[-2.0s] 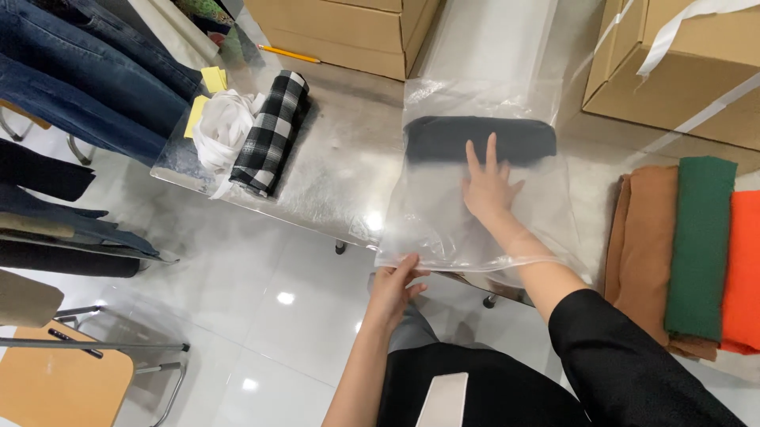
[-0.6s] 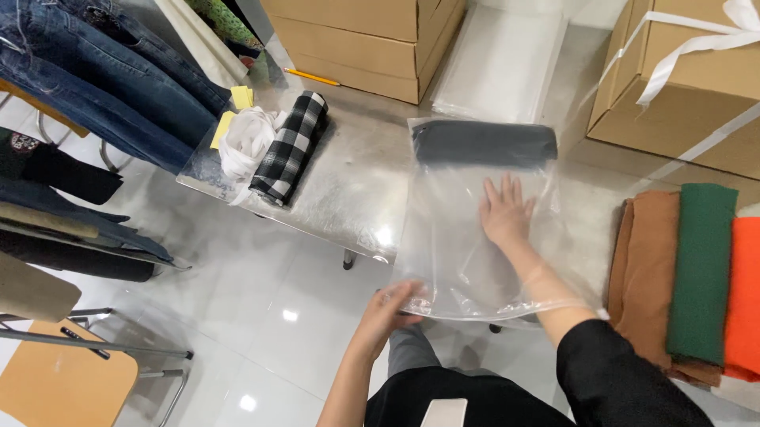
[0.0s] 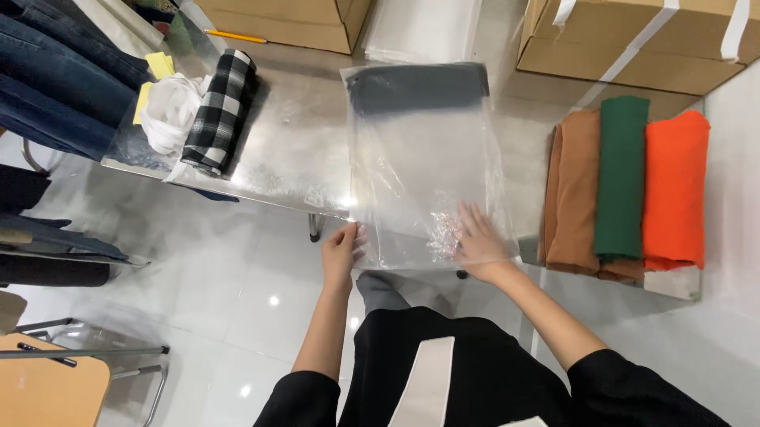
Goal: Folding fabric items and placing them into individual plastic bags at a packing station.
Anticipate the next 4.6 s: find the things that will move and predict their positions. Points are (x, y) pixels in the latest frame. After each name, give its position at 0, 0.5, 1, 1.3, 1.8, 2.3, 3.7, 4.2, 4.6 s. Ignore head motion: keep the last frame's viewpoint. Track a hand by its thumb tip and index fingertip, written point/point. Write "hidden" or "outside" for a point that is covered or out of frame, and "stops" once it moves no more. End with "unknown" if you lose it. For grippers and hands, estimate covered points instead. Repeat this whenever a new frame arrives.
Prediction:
clear plastic bag: (425, 168) (427, 169) (409, 181) (414, 170) stops
left hand: (356, 224)/(360, 227) (347, 232)/(354, 236) (323, 236)/(326, 241) (310, 191)/(301, 182) (379, 112)/(370, 84) (371, 130)/(369, 101) (341, 104)/(331, 86) (358, 111)/(362, 100) (372, 120)/(377, 101)
right hand: (449, 253)/(446, 219) (484, 212)/(469, 216) (461, 213)/(459, 188) (452, 176)/(451, 161) (411, 122)/(416, 100) (410, 116)/(420, 100) (374, 118)/(383, 101) (367, 127)/(378, 110) (410, 129)/(418, 112)

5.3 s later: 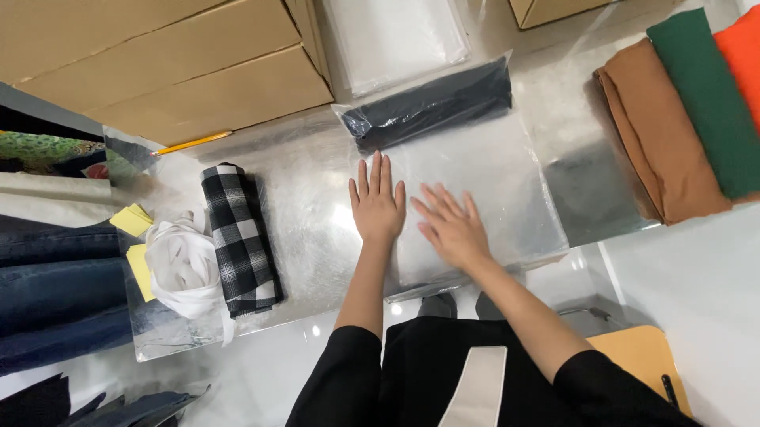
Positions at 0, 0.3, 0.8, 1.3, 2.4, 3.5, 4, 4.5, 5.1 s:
dark gray rolled fabric: (429, 107) (429, 107) (429, 107) (429, 107) (440, 148) (433, 133) (433, 133) (433, 133) (433, 126)
clear plastic bag: (454, 178) (454, 178) (449, 175) (451, 196) (479, 217) (466, 215) (460, 203) (458, 198) (459, 195)
left hand: (401, 182)/(385, 157) (398, 194)/(378, 170) (404, 272)/(389, 252) (397, 308)/(368, 310) (448, 368)/(451, 370) (415, 332)/(401, 322) (388, 259)/(385, 257) (389, 249)/(388, 249) (366, 221)/(368, 223)
right hand: (421, 223)/(416, 194) (515, 216)/(519, 188) (538, 252)/(563, 219) (567, 300)/(565, 295) (450, 369)/(453, 365) (593, 254)/(587, 253) (551, 194)/(555, 186) (543, 185)/(545, 189) (569, 161)/(564, 169)

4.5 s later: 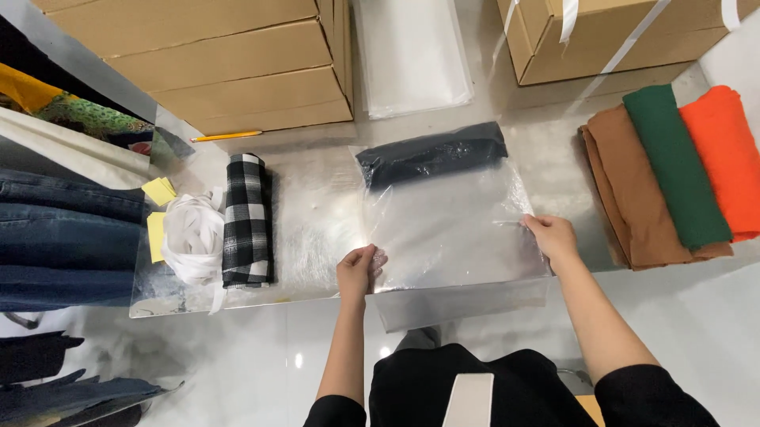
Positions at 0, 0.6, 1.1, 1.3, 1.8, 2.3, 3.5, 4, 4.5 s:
dark gray rolled fabric: (432, 155) (434, 150) (425, 147) (422, 123) (426, 132) (426, 151) (424, 158) (432, 167) (431, 177)
clear plastic bag: (449, 219) (446, 213) (437, 146) (427, 113) (434, 151) (434, 188) (433, 197) (436, 205) (439, 213)
left hand: (376, 246)/(376, 249) (359, 212)/(361, 216) (337, 116)/(338, 125) (329, 87)/(329, 98) (333, 165)/(327, 180) (349, 231)/(349, 238) (367, 150)/(358, 159) (370, 161)/(361, 162) (375, 188)/(353, 183)
right hand: (524, 216)/(527, 222) (543, 192)/(539, 200) (541, 99)/(542, 105) (541, 70)/(539, 74) (540, 154)/(535, 165) (514, 226)/(513, 233) (482, 142)/(499, 145) (493, 156)/(508, 159) (480, 181)/(505, 176)

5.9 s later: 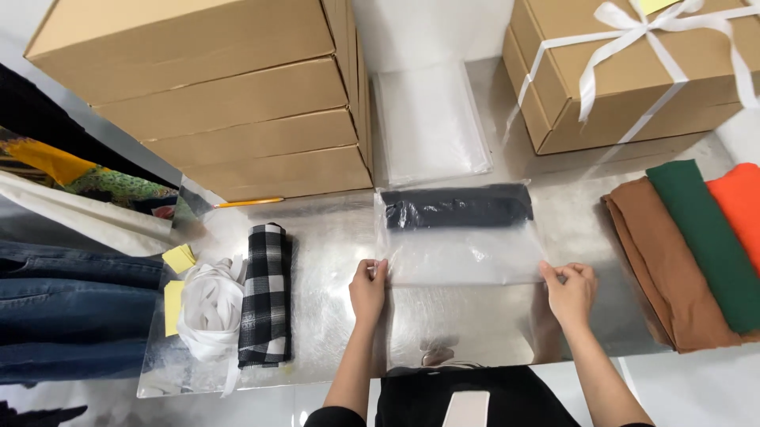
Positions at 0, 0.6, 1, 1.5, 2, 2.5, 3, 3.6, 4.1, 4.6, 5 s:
dark gray rolled fabric: (457, 206) (456, 260) (456, 260) (456, 260) (456, 260) (456, 260) (456, 260) (456, 260) (454, 251) stops
clear plastic bag: (460, 235) (459, 278) (460, 285) stops
left hand: (385, 264)/(380, 269) (379, 320)/(373, 325) (378, 296)/(374, 293) (440, 281)/(451, 274) (439, 309)/(450, 297) (438, 314)/(439, 298) (407, 323)/(391, 296) (377, 301)/(363, 285) (383, 280)/(365, 272) (384, 302)/(378, 297) (364, 301)/(368, 299)
right hand: (543, 268)/(550, 277) (546, 314)/(560, 327) (544, 277)/(548, 270) (460, 273)/(456, 265) (460, 299)/(461, 294) (449, 317)/(442, 295) (536, 325)/(544, 296) (518, 287)/(541, 259) (536, 255)/(539, 258) (517, 289)/(537, 275) (523, 303)/(536, 297)

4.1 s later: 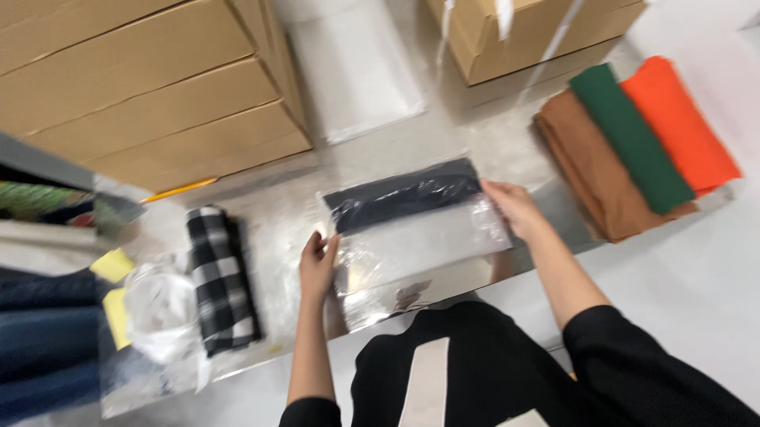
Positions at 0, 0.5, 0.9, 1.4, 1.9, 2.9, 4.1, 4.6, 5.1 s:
dark gray rolled fabric: (404, 195) (405, 200) (405, 200) (405, 200) (405, 200) (405, 200) (405, 200) (405, 220) (405, 221)
clear plastic bag: (414, 224) (411, 223) (410, 228) (410, 230) (417, 234) (425, 253) stops
left hand: (338, 236)/(320, 234) (344, 257)/(337, 254) (323, 260)/(327, 258) (330, 263)/(327, 258) (348, 277)/(332, 270) (411, 360)/(393, 346) (361, 326)/(341, 320) (360, 276)/(336, 279) (358, 241)/(339, 257)
right hand: (480, 180)/(485, 184) (468, 215)/(484, 199) (475, 227)/(487, 220) (485, 237)/(485, 222) (505, 243)/(507, 215) (570, 353)/(558, 330) (549, 268)/(544, 245) (513, 243)/(513, 229) (490, 220)/(490, 201)

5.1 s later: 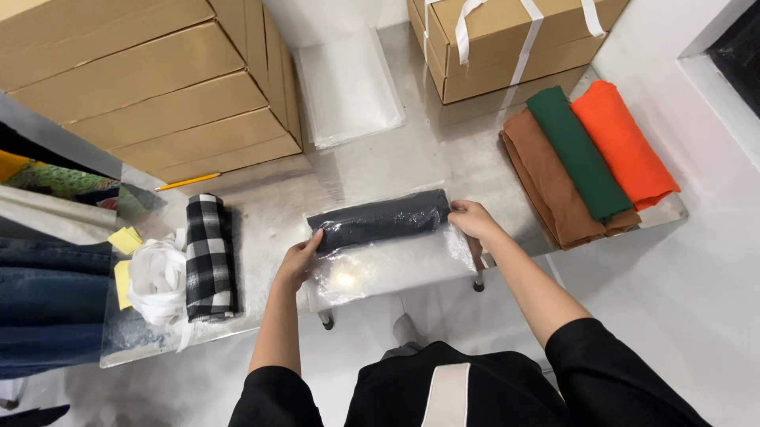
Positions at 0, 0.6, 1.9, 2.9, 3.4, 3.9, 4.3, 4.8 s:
dark gray rolled fabric: (380, 221) (381, 194) (380, 186) (391, 192) (389, 200) (378, 204) (380, 209) (386, 205)
clear plastic bag: (387, 247) (385, 219) (379, 206) (389, 197) (387, 202) (378, 206) (383, 212) (389, 208)
left hand: (323, 228)/(312, 244) (331, 212)/(317, 207) (308, 209)/(311, 216) (316, 210)/(318, 214) (312, 217)/(310, 223) (302, 220)/(302, 229) (301, 216)/(299, 212) (306, 205)/(307, 198)
right hand: (446, 220)/(452, 204) (435, 200)/(443, 191) (442, 191)/(441, 199) (459, 206)/(459, 209) (455, 218)/(457, 220) (423, 188)/(436, 166) (385, 221)/(398, 192) (389, 217)/(407, 184)

